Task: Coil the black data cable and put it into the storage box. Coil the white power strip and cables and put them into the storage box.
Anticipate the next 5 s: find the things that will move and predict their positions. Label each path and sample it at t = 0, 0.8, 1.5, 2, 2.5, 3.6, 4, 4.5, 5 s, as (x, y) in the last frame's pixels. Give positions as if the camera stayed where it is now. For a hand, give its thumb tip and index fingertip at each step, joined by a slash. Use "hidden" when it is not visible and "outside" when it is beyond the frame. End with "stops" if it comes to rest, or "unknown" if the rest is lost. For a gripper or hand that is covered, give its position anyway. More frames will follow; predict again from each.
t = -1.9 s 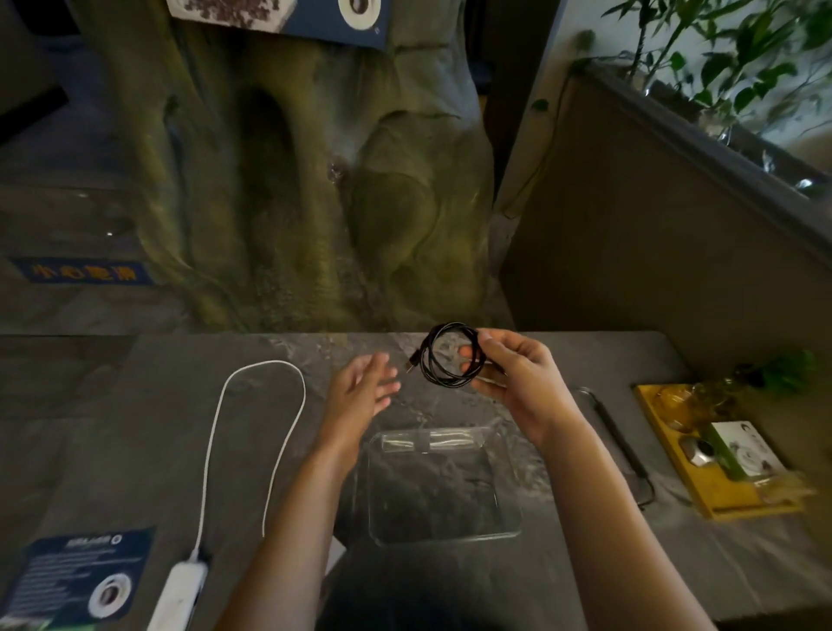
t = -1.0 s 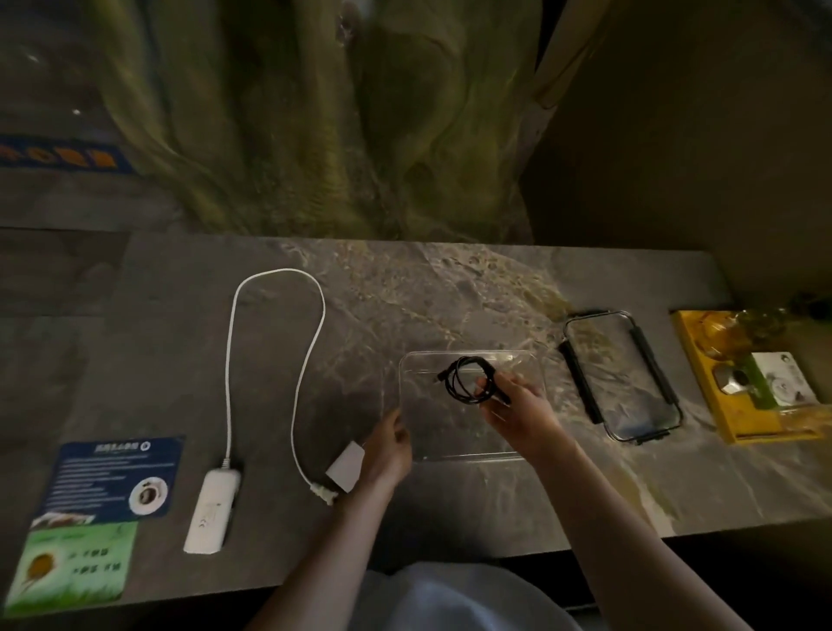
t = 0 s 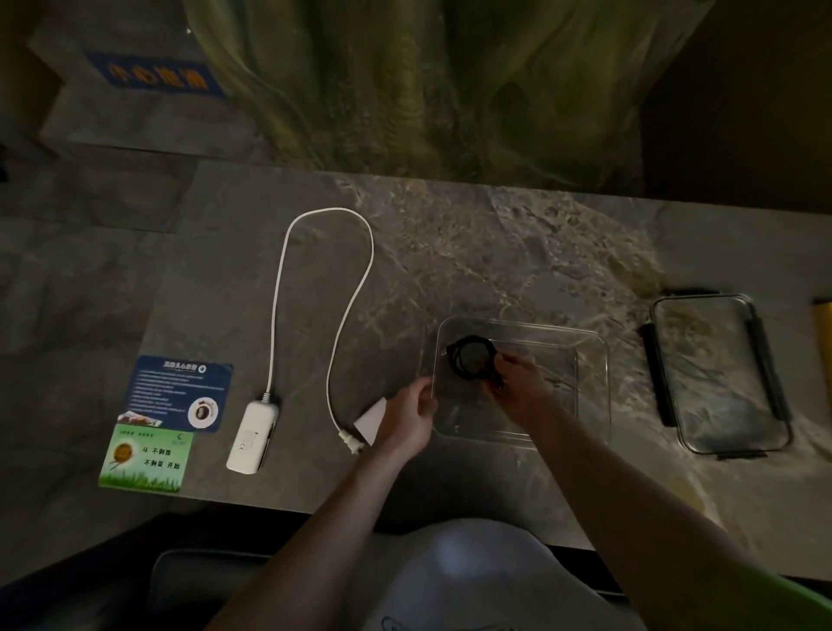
white power strip with cord: (252, 437) (252, 437) (252, 437) (238, 437) (248, 431) outside (48, 21) hidden hidden
left hand: (434, 397)/(433, 375) (435, 393)/(436, 374) (325, 386)/(309, 368) (268, 445)/(215, 424) (276, 446)/(244, 417) outside/(67, 120) outside outside (505, 264)/(708, 88)
right hand: (493, 362)/(489, 354) (499, 359)/(486, 350) (469, 329)/(462, 322) (317, 395)/(305, 352) (285, 405)/(254, 379) (210, 194)/(239, 262) (373, 210)/(398, 251) outside/(621, 31) unknown

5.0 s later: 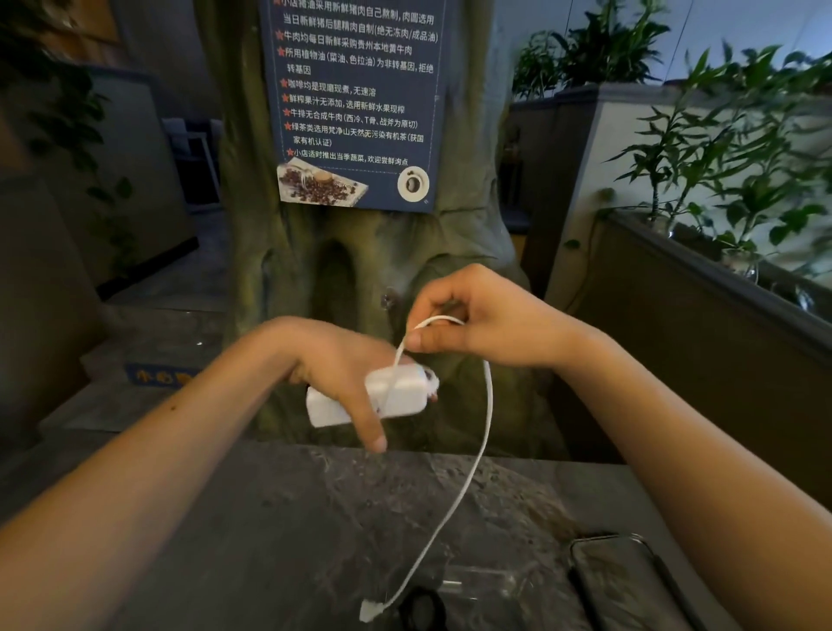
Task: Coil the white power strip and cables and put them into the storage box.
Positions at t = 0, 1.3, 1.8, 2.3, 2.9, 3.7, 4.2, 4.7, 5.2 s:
white power strip with cord: (370, 396) (353, 412) (368, 293) (375, 321) (386, 356) (392, 345) (408, 369) (424, 382) (410, 392)
left hand: (384, 449)/(434, 406) (365, 453)/(413, 418) (329, 238)/(386, 232) (421, 379)/(406, 307) (395, 337)/(459, 303) (395, 292)/(407, 280) (432, 353)/(435, 334) (443, 386)/(441, 372) (406, 377)/(378, 367)
right hand: (408, 342)/(411, 336) (398, 326)/(410, 318) (404, 346)/(400, 363) (414, 344)/(417, 348) (417, 329)/(406, 329) (404, 359)/(399, 342) (426, 368)/(416, 370) (446, 385)/(436, 395) (435, 396)/(426, 402)

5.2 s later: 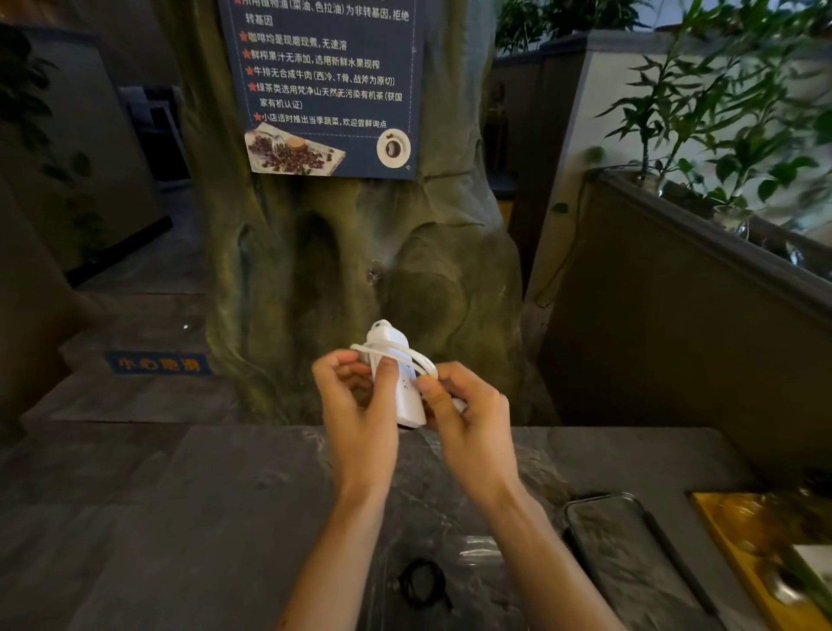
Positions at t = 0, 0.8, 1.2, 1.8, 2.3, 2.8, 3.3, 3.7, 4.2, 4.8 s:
white power strip with cord: (397, 375) (396, 390) (390, 392) (423, 400) (427, 402) (430, 408) (432, 409) (437, 412) (437, 414) (439, 421)
left hand: (392, 358)/(361, 349) (385, 371)/(382, 342) (375, 375)/(372, 351) (413, 378)/(424, 357) (412, 377)/(432, 381) (437, 388)/(441, 388) (432, 398)/(438, 382) (439, 384)/(453, 379) (427, 381)/(445, 373) (426, 392)/(442, 374)
right hand: (425, 375)/(415, 382) (440, 393)/(448, 379) (423, 424)/(419, 387) (437, 395)/(450, 355) (433, 404)/(427, 374) (435, 415)/(430, 388) (435, 403)/(433, 374) (433, 406)/(450, 384) (449, 408)/(446, 382) (433, 425)/(432, 398)

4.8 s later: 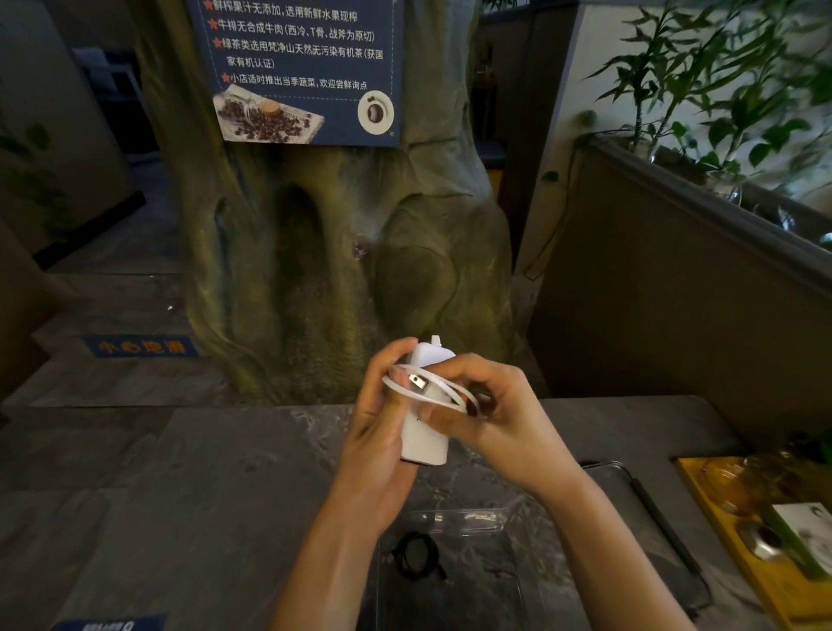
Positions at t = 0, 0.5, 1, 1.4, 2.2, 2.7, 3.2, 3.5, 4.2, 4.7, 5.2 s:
white power strip with cord: (428, 403) (427, 400) (426, 408) (420, 414) (424, 431) (424, 436) (491, 525) (478, 511) (481, 531) (483, 548) (492, 564)
left hand: (413, 373)/(430, 354) (423, 370)/(429, 343) (421, 372)/(429, 367) (412, 367)/(431, 376) (425, 394)/(436, 376) (423, 396)/(431, 380) (510, 501)/(505, 474) (490, 487)/(497, 479) (500, 556)/(493, 521) (498, 572)/(482, 509) (484, 578)/(496, 535)
right hand: (422, 407)/(420, 379) (434, 393)/(436, 345) (443, 388)/(443, 353) (452, 387)/(440, 364) (499, 352)/(500, 338) (499, 360)/(503, 342) (445, 451)/(450, 434) (478, 435)/(472, 441) (488, 504)/(479, 523) (498, 531)/(480, 531) (500, 566)/(485, 559)

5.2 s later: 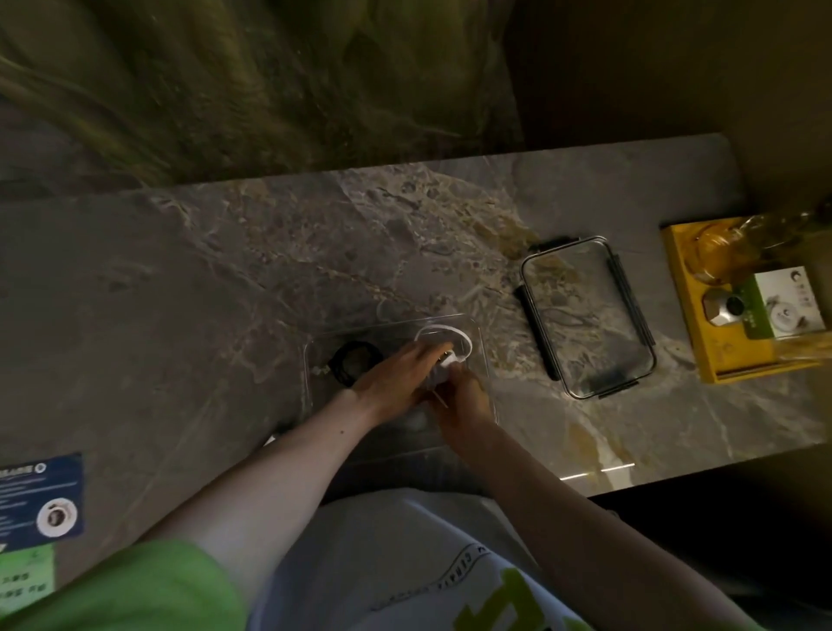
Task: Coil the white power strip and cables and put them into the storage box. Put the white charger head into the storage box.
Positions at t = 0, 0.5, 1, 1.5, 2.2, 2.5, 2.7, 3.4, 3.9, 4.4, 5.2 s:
white power strip with cord: (442, 360) (444, 361) (429, 357) (425, 363) stops
white charger head: (270, 441) (270, 441) (270, 441) (270, 441) (286, 441) (289, 444) (287, 446) (364, 392) (370, 415) (366, 421) (358, 424)
left hand: (432, 384)/(447, 340) (434, 364)/(458, 330) (421, 373)/(424, 338) (394, 391)/(407, 367) (307, 469)/(271, 430) (296, 480)/(269, 443) (299, 477)/(268, 445) (359, 436)/(359, 383) (368, 441)/(375, 401) (359, 436)/(372, 403) (498, 331)/(496, 292)
right hand: (450, 369)/(434, 364) (449, 363)/(436, 355) (450, 365)/(436, 368) (462, 381)/(449, 379) (485, 407)/(501, 387) (489, 420)/(489, 399) (489, 419)/(487, 403) (485, 420)/(488, 397) (485, 418)/(478, 410) (485, 419)/(480, 402) (581, 387)/(589, 386)

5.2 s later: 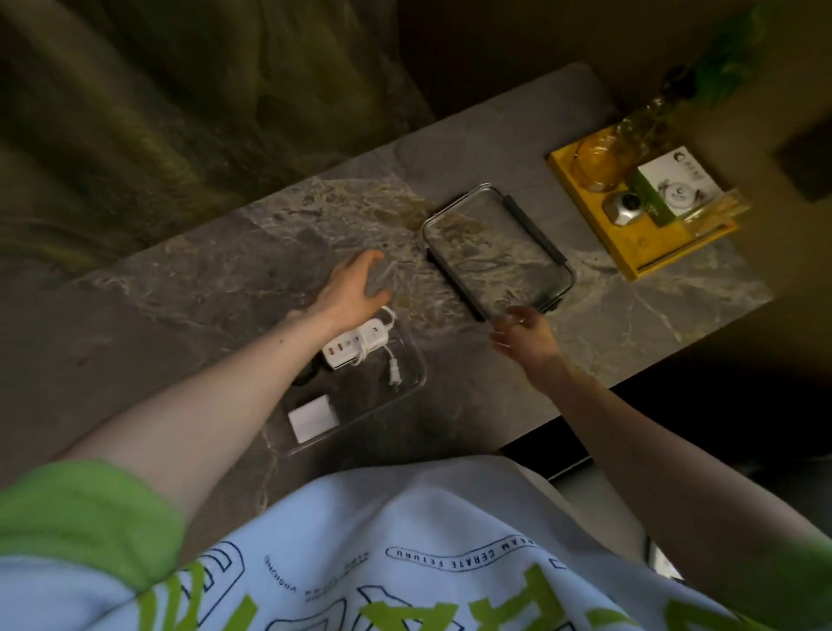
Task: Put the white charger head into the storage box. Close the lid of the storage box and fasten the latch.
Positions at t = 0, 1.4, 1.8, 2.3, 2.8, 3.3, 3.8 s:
clear lid with black latches: (498, 255) (492, 263) (472, 252) (344, 270) (293, 341) (317, 366) (319, 370)
left hand: (392, 288)/(384, 255) (464, 220)/(447, 223) (418, 219)/(394, 204) (195, 299)/(215, 292) (135, 395)/(145, 369) (219, 417)/(202, 400) (229, 417)/(217, 401)
right hand: (495, 316)/(504, 314) (554, 304)/(549, 301) (546, 289)/(547, 287) (463, 282)/(454, 244) (415, 303)/(417, 273) (409, 314)/(407, 298) (405, 334)/(397, 318)

